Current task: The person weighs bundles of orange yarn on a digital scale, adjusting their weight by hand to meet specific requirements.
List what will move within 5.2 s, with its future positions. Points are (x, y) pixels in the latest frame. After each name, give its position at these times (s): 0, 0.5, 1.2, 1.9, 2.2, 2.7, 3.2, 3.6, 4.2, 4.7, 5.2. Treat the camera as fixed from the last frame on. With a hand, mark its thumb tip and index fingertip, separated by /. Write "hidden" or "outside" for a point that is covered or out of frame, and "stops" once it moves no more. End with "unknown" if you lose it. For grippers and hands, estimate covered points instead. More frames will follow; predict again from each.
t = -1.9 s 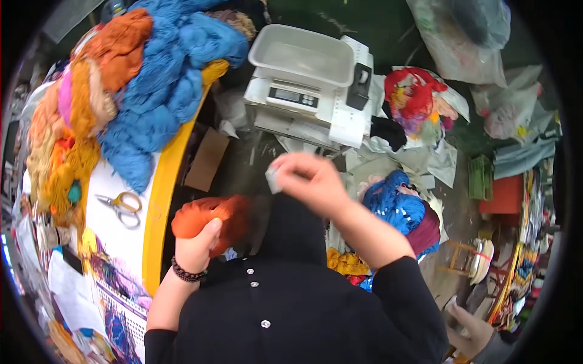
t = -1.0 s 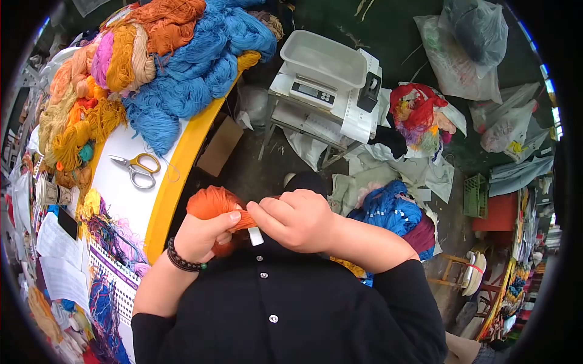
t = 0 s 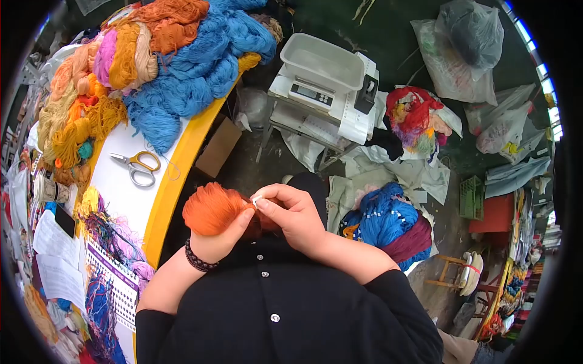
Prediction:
large orange yarn hank: (210, 207) (222, 193) (242, 166) (237, 165) (238, 168) (225, 164) (222, 175) (214, 197) (185, 207) (207, 210) (216, 208)
small orange yarn bundle: (251, 209) (253, 189) (267, 175) (263, 173) (263, 174) (258, 165) (250, 188) (249, 213) (319, 212) (316, 218) (316, 218)
small white label: (256, 201) (257, 205) (243, 197) (240, 194) (240, 194) (240, 186) (250, 192) (250, 207) (304, 209) (320, 216) (320, 216)
left hand: (248, 212)/(244, 204) (254, 200)/(253, 194) (254, 173)/(253, 177) (249, 172)/(247, 175) (248, 174)/(247, 176) (242, 167)/(242, 172) (243, 180)/(244, 178) (244, 206)/(242, 202) (199, 225)/(203, 203) (196, 195)/(227, 178) (206, 194)/(234, 184)
right hand: (261, 204)/(255, 200) (266, 192)/(263, 191) (370, 99)/(373, 103) (371, 100)/(372, 100) (370, 106)/(370, 105) (323, 114)/(319, 113) (262, 180)/(257, 170) (259, 209)/(262, 213) (413, 215)/(409, 200) (245, 227)/(243, 200) (227, 216)/(218, 211)

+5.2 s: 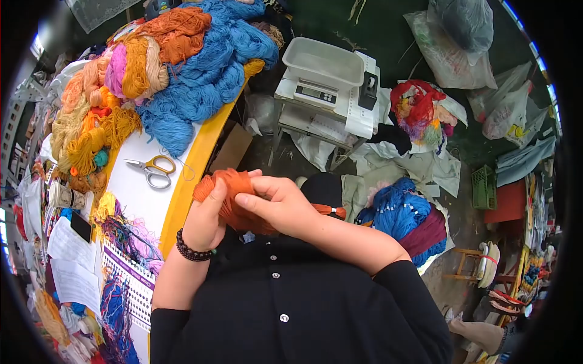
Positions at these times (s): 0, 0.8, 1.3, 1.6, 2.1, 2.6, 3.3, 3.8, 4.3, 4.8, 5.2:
large orange yarn hank: (230, 193) (236, 193) (207, 210) (177, 189) (171, 194) (191, 172) (218, 175) (232, 177) (228, 178) (244, 174) (242, 182)
small orange yarn bundle: hidden hidden (308, 159) (387, 159) (437, 191) (472, 178) (402, 72) (340, 21) (322, 66) stops
left hand: (220, 179)/(246, 172) (235, 187)/(241, 177) (153, 179)/(158, 198) (104, 171)/(105, 178) (96, 176)/(93, 186) (141, 137)/(151, 136) unknown
right hand: (240, 200)/(232, 197) (255, 190)/(247, 189) (355, 158)/(342, 163) (452, 141)/(447, 148) (505, 189)/(503, 192) (494, 144)/(490, 150) unknown

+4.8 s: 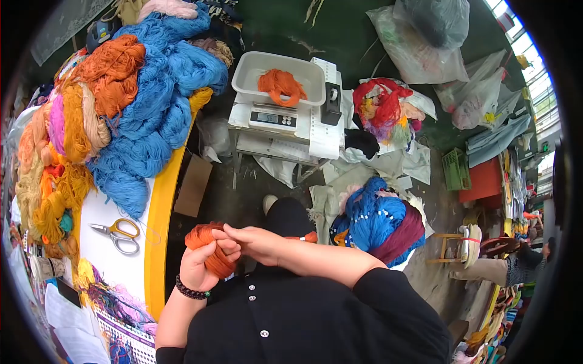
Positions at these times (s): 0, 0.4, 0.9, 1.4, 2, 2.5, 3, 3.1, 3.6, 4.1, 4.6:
large orange yarn hank: (210, 248) (210, 255) (209, 251) (206, 250) (202, 257) (209, 259) (213, 260) (214, 259) stops
left hand: (209, 242)/(221, 234) (218, 249)/(223, 241) (226, 260)/(227, 232) (224, 258)/(223, 232) (198, 248)/(205, 246) unknown
right hand: (225, 225)/(215, 240) (235, 231)/(230, 233) (226, 251)/(223, 253) (227, 249)/(225, 251) (260, 219)/(259, 218) unknown

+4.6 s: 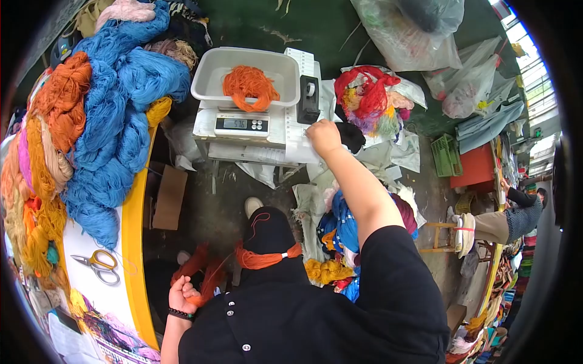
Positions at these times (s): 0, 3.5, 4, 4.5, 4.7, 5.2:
large orange yarn hank: (199, 280) hidden hidden (197, 259) (191, 261) (199, 264)

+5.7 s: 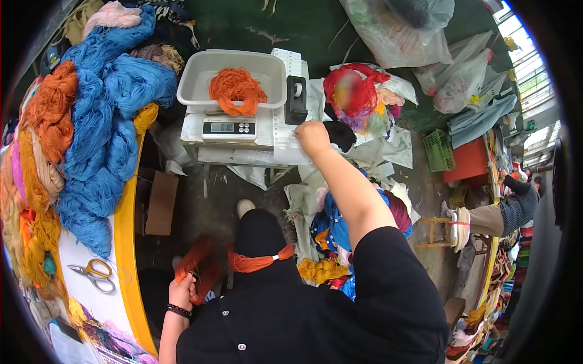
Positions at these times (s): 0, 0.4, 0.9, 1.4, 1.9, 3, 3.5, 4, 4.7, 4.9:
large orange yarn hank: (195, 269) (195, 270) (192, 272) (181, 280) (161, 327) (162, 332) (160, 332) (94, 308) (181, 351) (179, 361)
small orange yarn bundle: (237, 90) (237, 90) (237, 90) (247, 72) (215, 258) (204, 279) (210, 280) (267, 263) (212, 319) (222, 312)
small white label: hidden hidden hidden outside (133, 289) (168, 305) (177, 296) (268, 252) (167, 355) (177, 340)
left hand: (189, 274)/(191, 280) (188, 274)/(191, 280) (185, 275)/(188, 281) (172, 277)/(176, 283) (165, 325)/(189, 315) (177, 326)/(174, 325) (166, 325)/(170, 324) unknown
right hand: (299, 135)/(301, 135) (303, 136)/(305, 136) (265, 120)/(265, 100) (228, 49)/(240, 8) (179, 340)/(155, 293) (189, 338)/(177, 308) (193, 330)/(183, 299) (281, 288)/(273, 253) outside/(180, 361) outside/(192, 342)

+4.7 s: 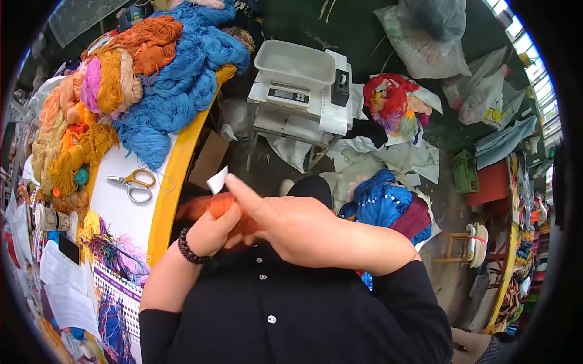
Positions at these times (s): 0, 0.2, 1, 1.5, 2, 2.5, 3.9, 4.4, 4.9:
large orange yarn hank: (221, 207) (216, 211) (207, 208) (212, 213) (199, 233) (214, 210) (203, 194) (205, 216) (210, 188)
small orange yarn bundle: (248, 221) (258, 218) (240, 202) (246, 231) (236, 205) (251, 216) (311, 202) (309, 212) (318, 211)
small white label: (218, 180) (236, 168) (251, 200) (251, 250) (244, 209) (256, 207) (246, 210) (310, 214) (318, 212)
left hand: (244, 207)/(258, 221) (249, 228)/(255, 219) (238, 210)/(244, 204) (237, 221)/(243, 231) (240, 220)/(244, 215) (250, 217)/(250, 218) (220, 213)/(221, 199) (195, 194)/(206, 192) (200, 184)/(238, 172)
right hand: (267, 231)/(234, 177) (260, 227)/(247, 175) (256, 211)/(247, 184) (268, 231)/(256, 219) (250, 218)/(246, 206) (260, 213)/(256, 207) (394, 167)/(389, 165) (377, 191)/(382, 189) (227, 216)/(221, 205)

